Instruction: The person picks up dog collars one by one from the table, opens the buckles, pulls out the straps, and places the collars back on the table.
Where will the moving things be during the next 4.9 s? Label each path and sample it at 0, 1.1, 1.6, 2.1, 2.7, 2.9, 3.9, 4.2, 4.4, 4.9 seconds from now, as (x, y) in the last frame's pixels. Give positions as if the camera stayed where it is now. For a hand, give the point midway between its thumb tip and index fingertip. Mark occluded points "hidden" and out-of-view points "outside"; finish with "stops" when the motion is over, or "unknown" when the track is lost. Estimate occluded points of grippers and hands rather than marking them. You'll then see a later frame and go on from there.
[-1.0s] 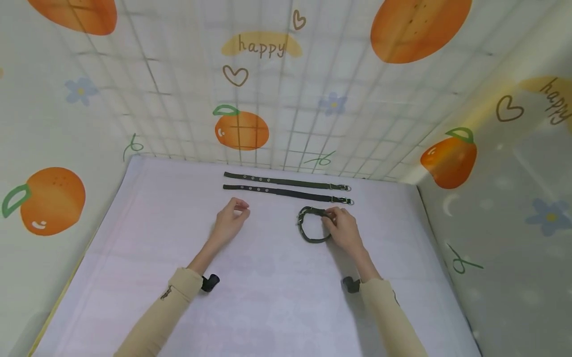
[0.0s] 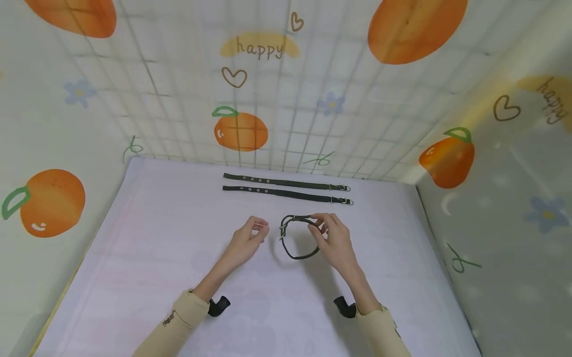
olive green dog collar: (300, 236) (299, 235) (296, 244) (290, 266) (291, 285) (290, 293) (287, 305) (288, 302) (285, 304) (285, 306)
left hand: (287, 223) (302, 225) (300, 232) (294, 254) (291, 273) (287, 280) (290, 291) (289, 287) (294, 293) (283, 279)
right hand: (327, 219) (326, 220) (325, 230) (322, 254) (307, 274) (303, 285) (300, 294) (300, 292) (298, 295) (302, 293)

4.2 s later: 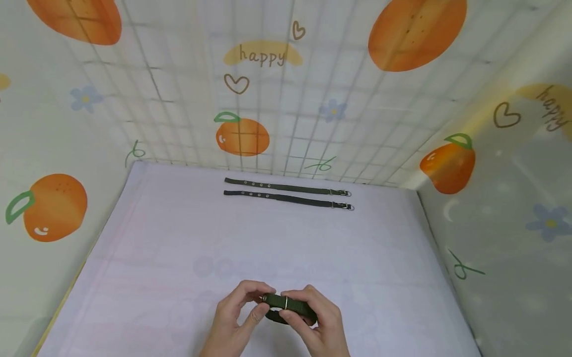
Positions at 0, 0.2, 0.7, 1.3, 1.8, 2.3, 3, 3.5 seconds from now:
left hand: (290, 292) (295, 298) (284, 284) (298, 301) (305, 306) (301, 302) (296, 303) (296, 303)

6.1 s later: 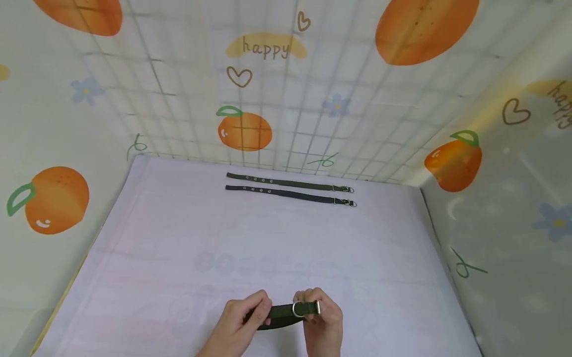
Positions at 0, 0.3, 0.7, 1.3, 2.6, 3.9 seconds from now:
olive green dog collar: (282, 316) (283, 320) (283, 314) (285, 252) (291, 210) hidden
left hand: (288, 304) (280, 295) (257, 260) (233, 232) (251, 199) unknown
right hand: (329, 300) (348, 287) (361, 261) (384, 240) (371, 209) unknown

